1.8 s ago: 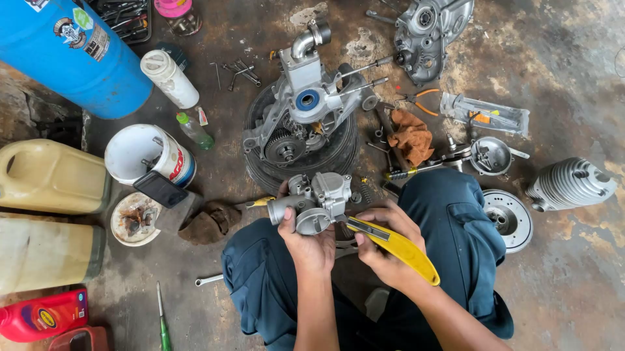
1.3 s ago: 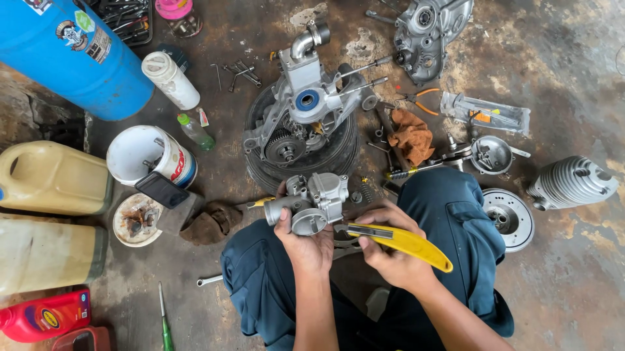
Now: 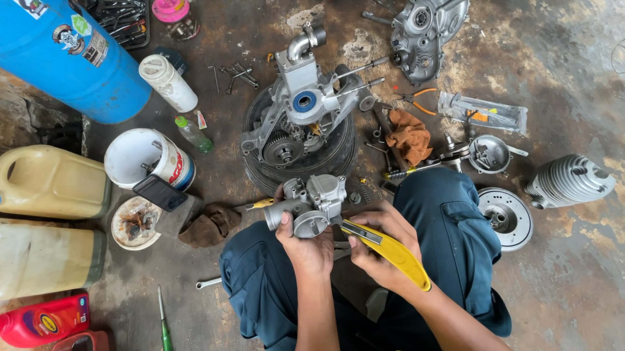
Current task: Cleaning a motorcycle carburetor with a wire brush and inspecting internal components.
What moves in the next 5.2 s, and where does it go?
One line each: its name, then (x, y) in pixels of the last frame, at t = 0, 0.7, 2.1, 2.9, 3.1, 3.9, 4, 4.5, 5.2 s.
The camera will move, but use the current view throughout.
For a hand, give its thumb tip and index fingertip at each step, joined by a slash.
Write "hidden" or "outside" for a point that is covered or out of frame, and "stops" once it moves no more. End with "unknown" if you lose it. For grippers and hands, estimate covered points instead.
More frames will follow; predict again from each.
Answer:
silver carburetor: (311, 206) (310, 207) (310, 203) (306, 207) (309, 208) (315, 215) (315, 216) (313, 218) (278, 225)
yellow utility knife: (387, 249) (394, 249) (390, 239) (401, 239) (396, 235) (419, 235) (418, 238) (419, 238) (347, 189)
left hand: (282, 213)/(283, 186) (281, 215)/(284, 187) (273, 214)/(297, 192) (268, 219)/(296, 194) (271, 219)/(297, 195) (267, 222)/(308, 197) (266, 222)/(310, 198) (262, 223)/(300, 199) (238, 236)/(261, 209)
right hand: (349, 238)/(356, 220) (359, 231)/(367, 217) (351, 230)/(363, 215) (362, 224)/(376, 212) (356, 227)/(368, 214) (372, 227)/(377, 210) (368, 229)/(373, 214) (371, 227)/(376, 210) (335, 201)/(345, 194)

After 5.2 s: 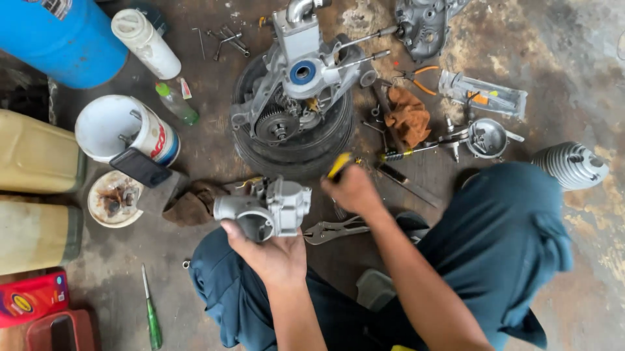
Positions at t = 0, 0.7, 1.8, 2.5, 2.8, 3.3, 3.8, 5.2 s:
silver carburetor: (268, 210) (296, 199) (329, 177) (348, 177) stops
yellow utility knife: (340, 167) (351, 194) stops
wooden wire brush: (402, 181) (402, 181) (390, 164) (404, 189) (403, 182) (406, 173) (403, 181) (425, 174)
left hand: (222, 222)/(248, 191) (252, 199)/(283, 172) (303, 176)/(310, 153) (324, 171)/(330, 157) (322, 172)/(332, 152) (323, 171)/(335, 150) stops
right hand: (327, 180)/(338, 173) (400, 185)/(409, 171) (385, 209)/(398, 185) (399, 216)/(424, 197) (395, 219)/(417, 204) (399, 215)/(421, 191) (403, 223)/(422, 198) (409, 213)/(429, 203)

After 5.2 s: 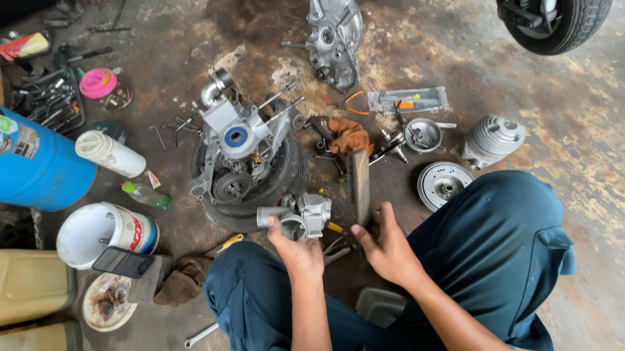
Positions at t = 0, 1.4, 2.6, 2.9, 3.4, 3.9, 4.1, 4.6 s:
silver carburetor: (298, 215) (297, 211) (301, 226) (302, 232) (305, 234) (307, 234) (303, 225) (290, 222)
wooden wire brush: (360, 193) (347, 202) (379, 201) (371, 202) (359, 204) (360, 208) (360, 206) (350, 217)
left hand: (269, 218)/(282, 198) (281, 216)/(270, 202) (259, 233)/(293, 199) (259, 237)/(297, 202) (261, 237)/(301, 205) (263, 237)/(299, 205) (263, 234)/(285, 200) (257, 236)/(274, 210)
right hand: (353, 230)/(369, 216) (345, 238)/(359, 216) (387, 219)/(378, 200) (381, 221)/(377, 196) (364, 229)/(368, 202) (364, 234)/(368, 205) (364, 234)/(369, 206) (354, 241)/(359, 214)

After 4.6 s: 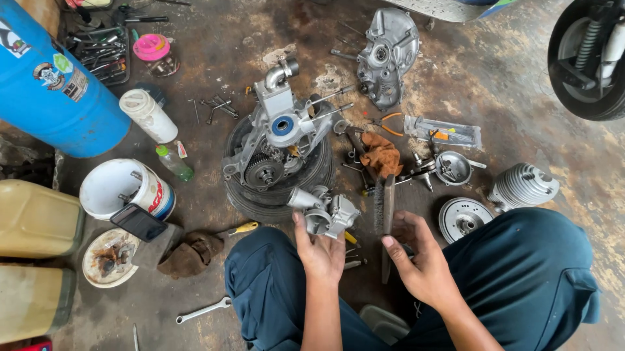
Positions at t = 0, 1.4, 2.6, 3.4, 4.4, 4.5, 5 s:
silver carburetor: (325, 212) (301, 219) (303, 210) (301, 216) (288, 211) stops
wooden wire brush: (386, 218) (360, 207) (375, 197) (365, 199) (338, 226) stops
left hand: (294, 217)/(311, 197) (281, 229)/(288, 214) (303, 225)/(282, 211) (316, 247)/(289, 209) (294, 222)/(267, 215) (293, 221)/(270, 215) (284, 223)/(264, 216)
right hand: (386, 241)/(394, 217) (363, 225)/(366, 204) (371, 224)/(381, 196) (364, 226)/(371, 198) (345, 246)/(352, 220) (345, 248)/(348, 223) (350, 242)/(355, 222)

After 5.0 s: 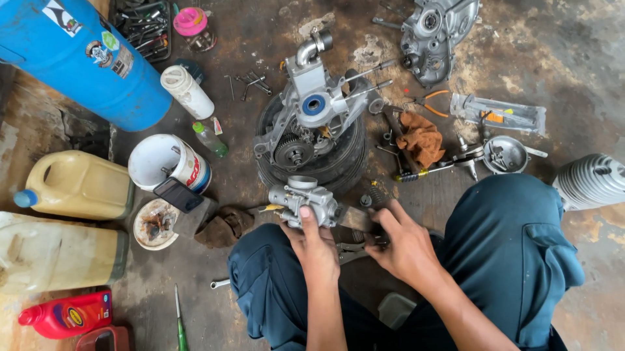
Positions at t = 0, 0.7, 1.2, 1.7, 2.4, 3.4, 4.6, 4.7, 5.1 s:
silver carburetor: (304, 202) (311, 202) (314, 206) (313, 205) (314, 213) (312, 212) (310, 207) (309, 206) (304, 208)
wooden wire brush: (357, 220) (364, 215) (377, 206) (372, 217) (402, 193) (367, 217) (366, 215) (365, 216) (361, 215)
left hand: (302, 212)/(285, 203) (313, 222)/(296, 196) (326, 223)/(301, 199) (336, 216)/(295, 199) (328, 227)/(296, 205) (323, 218)/(295, 207) (304, 222)/(298, 203) (303, 221)/(297, 203) (310, 218)/(294, 209)
right hand: (369, 237)/(374, 217) (363, 238)/(372, 214) (361, 235)/(378, 215) (357, 234)/(376, 205) (380, 214)/(405, 202) (357, 231)/(379, 211) (378, 234)/(380, 201) (376, 236)/(375, 202) (373, 235)/(371, 205)

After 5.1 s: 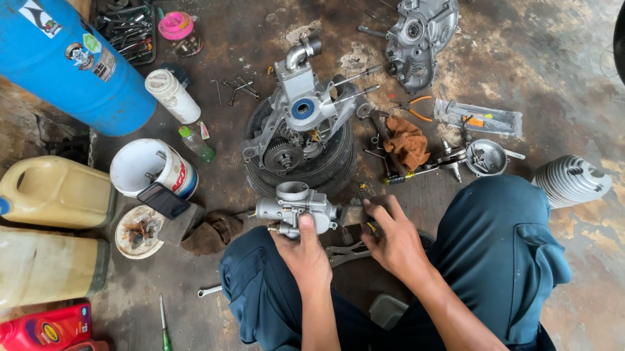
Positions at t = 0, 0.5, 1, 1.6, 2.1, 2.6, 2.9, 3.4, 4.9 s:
wooden wire brush: (355, 214) (351, 218) (374, 206) (352, 221) (348, 223) (357, 214) (351, 222) (354, 225) (364, 216)
left hand: (305, 218)/(288, 208) (304, 217)/(276, 205) (294, 220)/(276, 205) (303, 215)/(290, 201) (298, 215)/(289, 204) (281, 224)/(283, 209) (289, 222)/(284, 208) (302, 222)/(279, 207) (318, 214)/(290, 203)
right hand: (367, 234)/(365, 204) (365, 234)/(362, 209) (383, 224)/(390, 201) (357, 233)/(363, 213) (356, 232)/(359, 214) (365, 236)/(370, 210) (359, 245)/(363, 220) (363, 249)/(363, 222) (349, 228)/(362, 206)

